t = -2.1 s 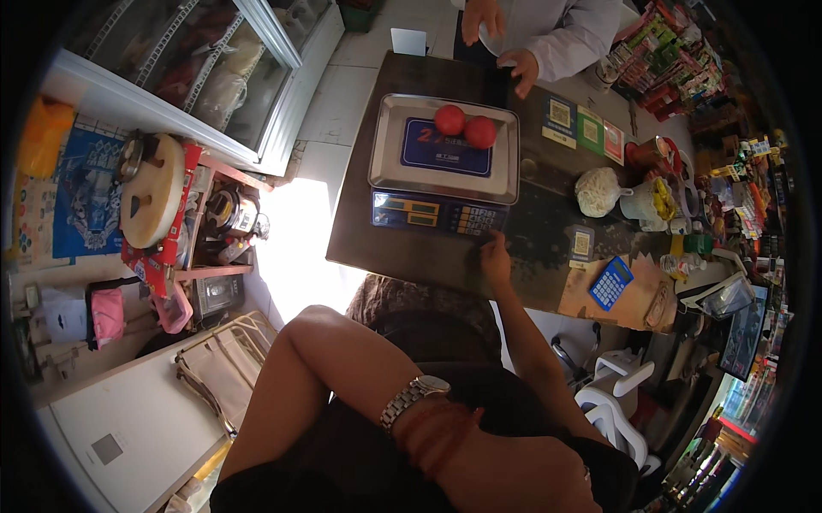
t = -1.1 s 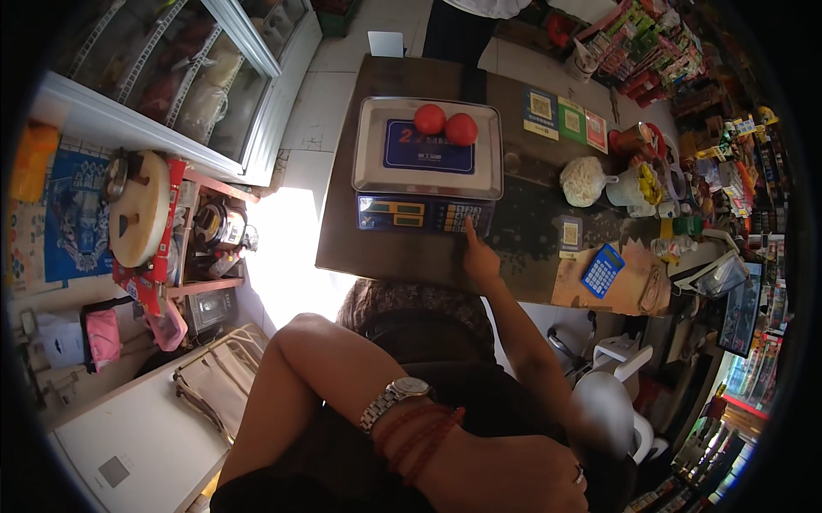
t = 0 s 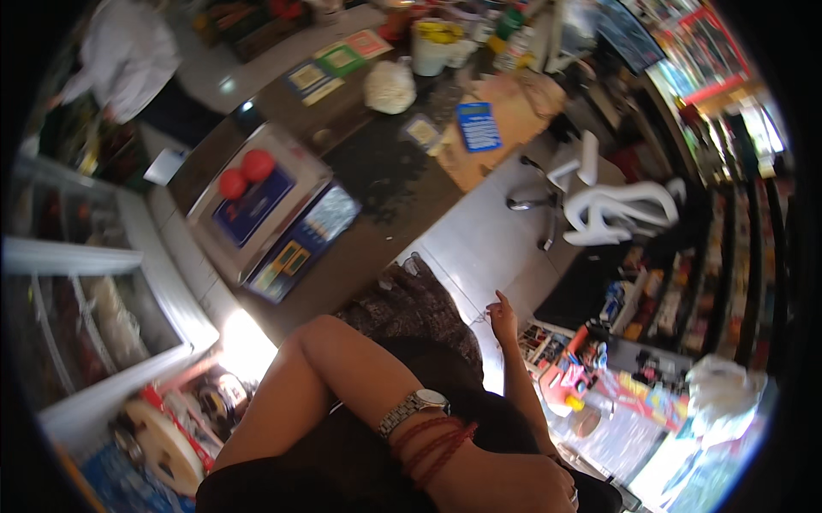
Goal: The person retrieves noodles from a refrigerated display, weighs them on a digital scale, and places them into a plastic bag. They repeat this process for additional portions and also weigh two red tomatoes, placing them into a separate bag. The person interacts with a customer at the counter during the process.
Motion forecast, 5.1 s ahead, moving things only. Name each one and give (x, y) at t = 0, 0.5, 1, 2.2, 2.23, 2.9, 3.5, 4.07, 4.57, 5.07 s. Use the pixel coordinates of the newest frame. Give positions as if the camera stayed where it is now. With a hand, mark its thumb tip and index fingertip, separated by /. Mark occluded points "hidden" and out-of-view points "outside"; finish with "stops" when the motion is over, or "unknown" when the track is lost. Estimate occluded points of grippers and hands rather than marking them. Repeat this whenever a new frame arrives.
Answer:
translucent plastic bag: hidden hidden hidden (642, 284) (632, 277) (393, 268) (337, 289) (355, 245) (339, 254) (324, 188)
left hand: outside outside (681, 424)/(673, 424) (611, 280)/(607, 272) (598, 275)/(593, 267) (329, 289)/(313, 277) (357, 318)/(339, 312) (351, 274)/(348, 277) (277, 272)/(276, 271) (296, 248)/(321, 251)
right hand: (494, 306)/(496, 292) (650, 417)/(657, 414) (713, 426)/(717, 426) (649, 308)/(641, 278) (650, 302)/(637, 274) (441, 269)/(444, 270) (343, 301)/(351, 308) (363, 253)/(359, 269) (388, 192)/(381, 208) (330, 103)/(304, 102)

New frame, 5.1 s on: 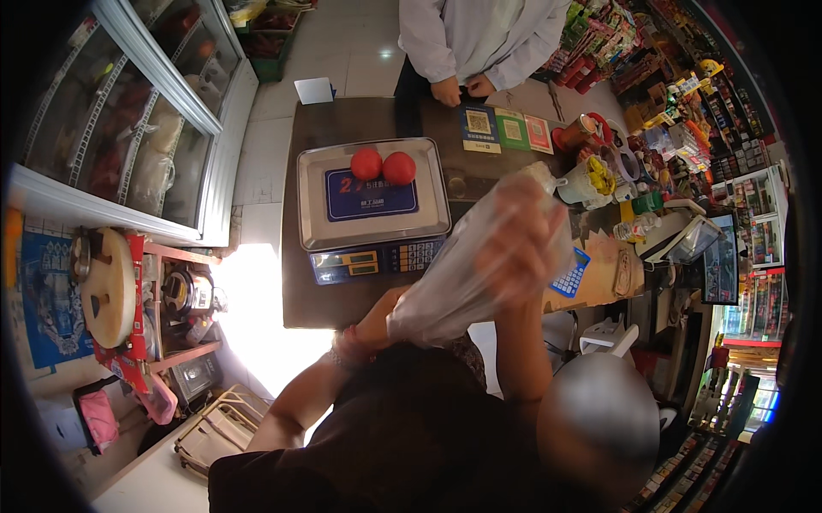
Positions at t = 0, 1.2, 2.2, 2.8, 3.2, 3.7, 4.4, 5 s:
red tomato: (366, 164) (384, 207) hidden (458, 308) (455, 326) (459, 309) (473, 307) (486, 193)
red tomato: (399, 168) (416, 210) hidden hidden hidden (487, 334) (502, 329) (488, 221)
translucent plastic bag: (473, 263) (396, 216) (449, 319) (460, 321) (461, 335) (472, 318) (484, 318) (485, 205)
left hand: (401, 279)/(417, 297) (361, 182)/(371, 186) (476, 366)/(496, 322) (469, 318)/(490, 337) (455, 342)/(448, 341) (436, 310)/(454, 323) (458, 313)/(461, 316) (445, 283)/(455, 283)
right hand: (533, 209)/(524, 196) (456, 191)/(442, 205) (463, 347)/(469, 330) (510, 347)/(498, 336) (507, 362)/(495, 342) (553, 336)/(553, 313) (543, 315)/(531, 317) (512, 198)/(504, 203)

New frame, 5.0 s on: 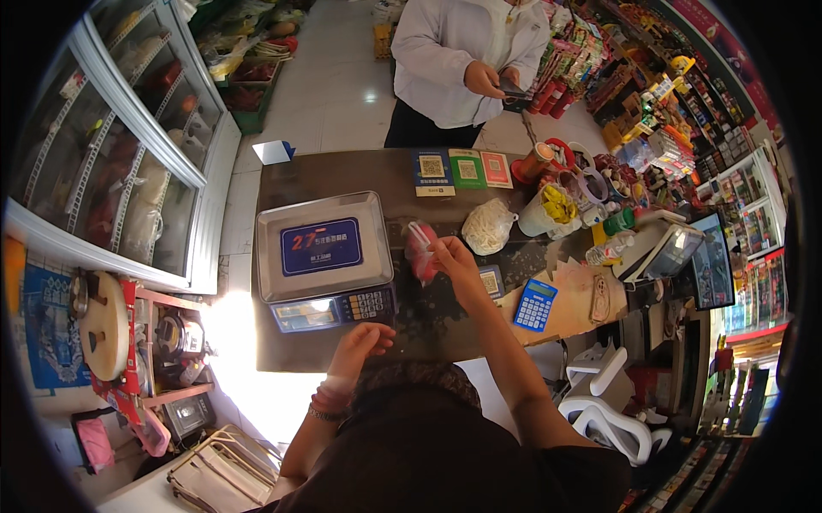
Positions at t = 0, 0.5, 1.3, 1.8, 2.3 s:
red tomato: (421, 240) (418, 223) (412, 227) stops
red tomato: (425, 267) (412, 251) stops
translucent plastic bag: (421, 251) (414, 233) stops
bag of pale noodles: (487, 227) (487, 227) (443, 230) stops
left hand: (375, 330)/(387, 330) (380, 318)/(390, 316) (387, 320)/(394, 317) (301, 342)/(311, 339) (274, 322)/(294, 320)
right hand: (439, 243)/(434, 248) (418, 234)/(415, 228) (442, 246)/(448, 230) (421, 323)/(420, 317) (403, 355)/(411, 349)

